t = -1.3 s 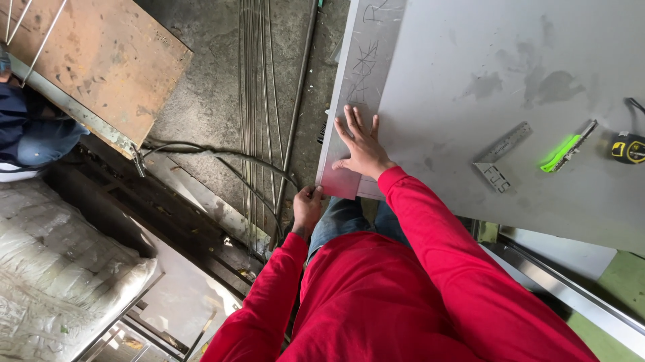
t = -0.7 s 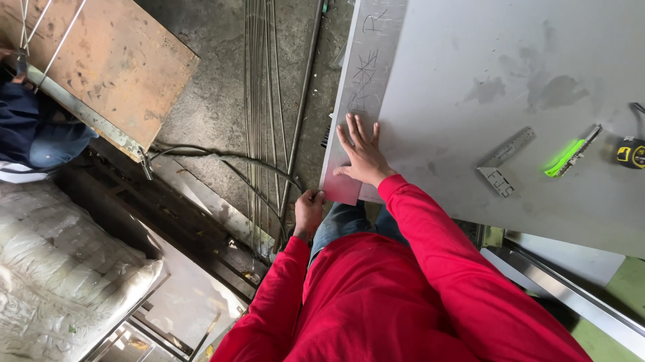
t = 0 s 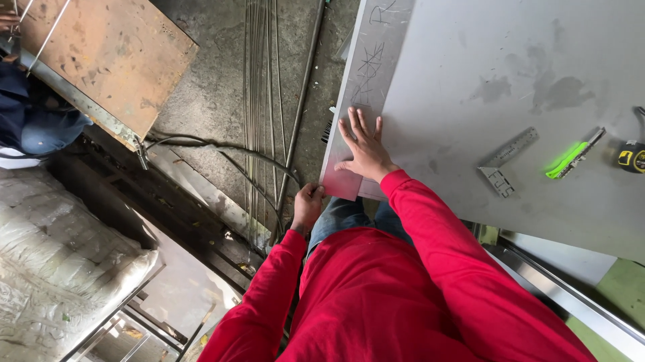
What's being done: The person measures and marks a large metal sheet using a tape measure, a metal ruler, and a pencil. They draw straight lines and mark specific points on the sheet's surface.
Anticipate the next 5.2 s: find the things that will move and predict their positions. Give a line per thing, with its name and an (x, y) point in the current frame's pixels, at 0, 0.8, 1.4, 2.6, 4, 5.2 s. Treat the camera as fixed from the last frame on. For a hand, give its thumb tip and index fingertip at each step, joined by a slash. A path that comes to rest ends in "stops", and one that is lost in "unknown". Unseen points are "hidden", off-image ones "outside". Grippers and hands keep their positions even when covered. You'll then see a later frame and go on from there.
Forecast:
yellow pencil: hidden hidden hidden (317, 188) (333, 62) hidden
left hand: (321, 186)/(324, 191) (326, 187)/(326, 189) (323, 187)/(326, 189) (321, 184)/(323, 188) (336, 66)/(336, 55) (316, 204)/(316, 200)

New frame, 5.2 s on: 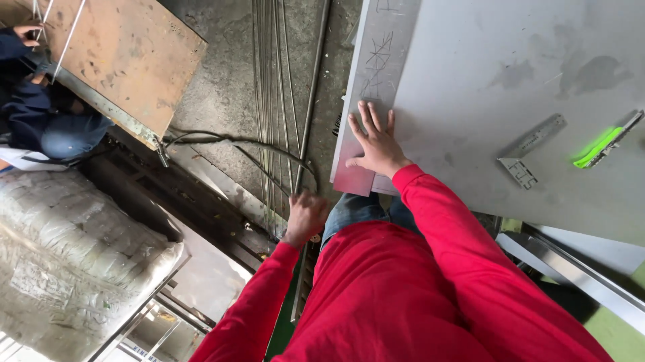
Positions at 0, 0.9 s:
long flat metal ruler: (374, 90) (418, 86)
left hand: (328, 203)/(327, 199) (384, 201)/(382, 204)
right hand: (344, 164)/(349, 115) (415, 146)/(431, 127)

